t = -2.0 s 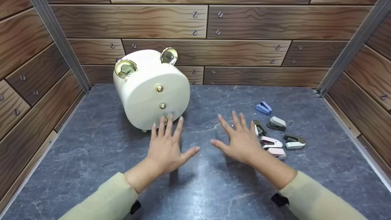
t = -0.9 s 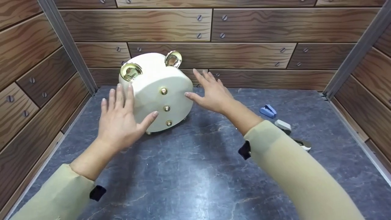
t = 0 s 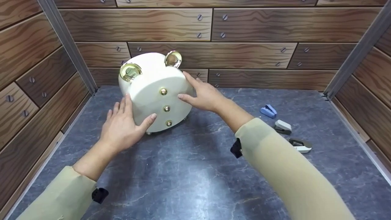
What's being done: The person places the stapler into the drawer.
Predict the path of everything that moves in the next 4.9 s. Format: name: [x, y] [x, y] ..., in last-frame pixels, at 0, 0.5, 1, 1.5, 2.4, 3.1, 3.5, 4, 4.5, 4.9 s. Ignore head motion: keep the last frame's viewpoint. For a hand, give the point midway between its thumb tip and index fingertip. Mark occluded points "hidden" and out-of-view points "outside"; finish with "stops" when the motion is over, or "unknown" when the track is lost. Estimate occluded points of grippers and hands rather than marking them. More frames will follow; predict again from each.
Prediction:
white bear-shaped drawer box with gold ears: [156, 92] [158, 93] [172, 93] [188, 92] [205, 93] [212, 93] stops
white arched drawer with gold knob: [161, 88] [163, 89] [177, 90] [192, 90] [205, 92] [214, 92] stops
left hand: [148, 107] [150, 105] [163, 105] [176, 105] [189, 102] [197, 103] [195, 101] [198, 74] [204, 68] [201, 70]
right hand: [188, 87] [191, 88] [203, 91] [218, 93] [232, 97] [240, 97] [242, 97] [240, 94] [225, 102] [220, 101]

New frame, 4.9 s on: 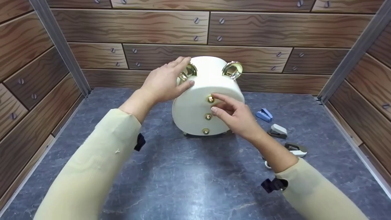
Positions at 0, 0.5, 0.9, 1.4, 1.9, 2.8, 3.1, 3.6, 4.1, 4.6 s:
white arched drawer with gold knob: [210, 95] [210, 96] [209, 96] [210, 97] [211, 102] [212, 108] [212, 111] [212, 114] [211, 116] [212, 118]
right hand: [217, 106] [215, 103] [215, 102] [216, 104] [217, 109] [221, 120] [221, 124] [222, 131] [220, 134] [222, 137]

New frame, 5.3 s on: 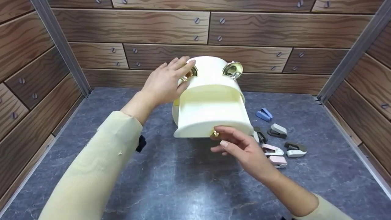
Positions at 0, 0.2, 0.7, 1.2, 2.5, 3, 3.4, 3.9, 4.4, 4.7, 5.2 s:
mint and dark olive mini stapler: [296, 150] [296, 150] [296, 150] [296, 150] [295, 150] [295, 149] [295, 149] [295, 147] [295, 138] [291, 128] [262, 108]
right hand: [222, 138] [223, 138] [240, 145] [288, 127] [295, 149] [295, 150] [295, 150] [296, 149] [297, 141] [293, 131] [266, 113]

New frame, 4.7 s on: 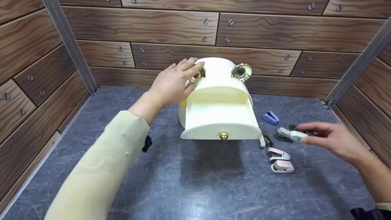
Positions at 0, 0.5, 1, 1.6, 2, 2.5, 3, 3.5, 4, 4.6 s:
mint and dark olive mini stapler: [300, 133] [271, 112] [230, 101] [207, 106] [202, 112] [200, 114] [198, 117] stops
right hand: [301, 136] [275, 117] [233, 107] [210, 111] [206, 116] [205, 118] [205, 121] [210, 111] [257, 95] [292, 113]

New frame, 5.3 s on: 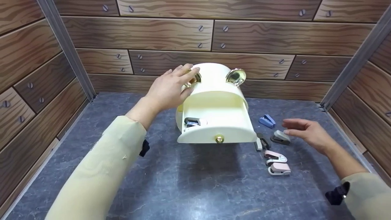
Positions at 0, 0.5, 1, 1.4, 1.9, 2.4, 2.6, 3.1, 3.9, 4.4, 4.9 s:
pale gray and dark mini stapler: [281, 137] [280, 137] [280, 138] [280, 137] [279, 139] [276, 116] [264, 106] [225, 112] [217, 119] [211, 122] [210, 122]
right hand: [287, 129] [283, 133] [281, 133] [280, 133] [281, 133] [279, 111] [267, 101] [229, 104] [221, 115] [217, 117] [218, 118]

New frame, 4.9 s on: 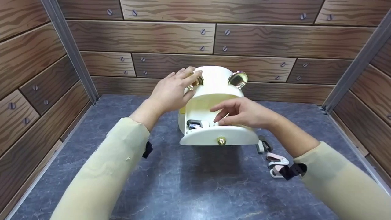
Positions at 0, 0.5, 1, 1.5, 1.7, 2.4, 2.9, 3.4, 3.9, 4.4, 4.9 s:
pink and white mini stapler: [277, 172] [277, 172] [277, 172] [277, 172] [277, 172] [277, 172] [277, 172] [281, 174] [280, 179] stops
right hand: [220, 120] [221, 118] [250, 101] [285, 112] [291, 125] [287, 150] [288, 159] [286, 167] [281, 171] [283, 157] [277, 159]

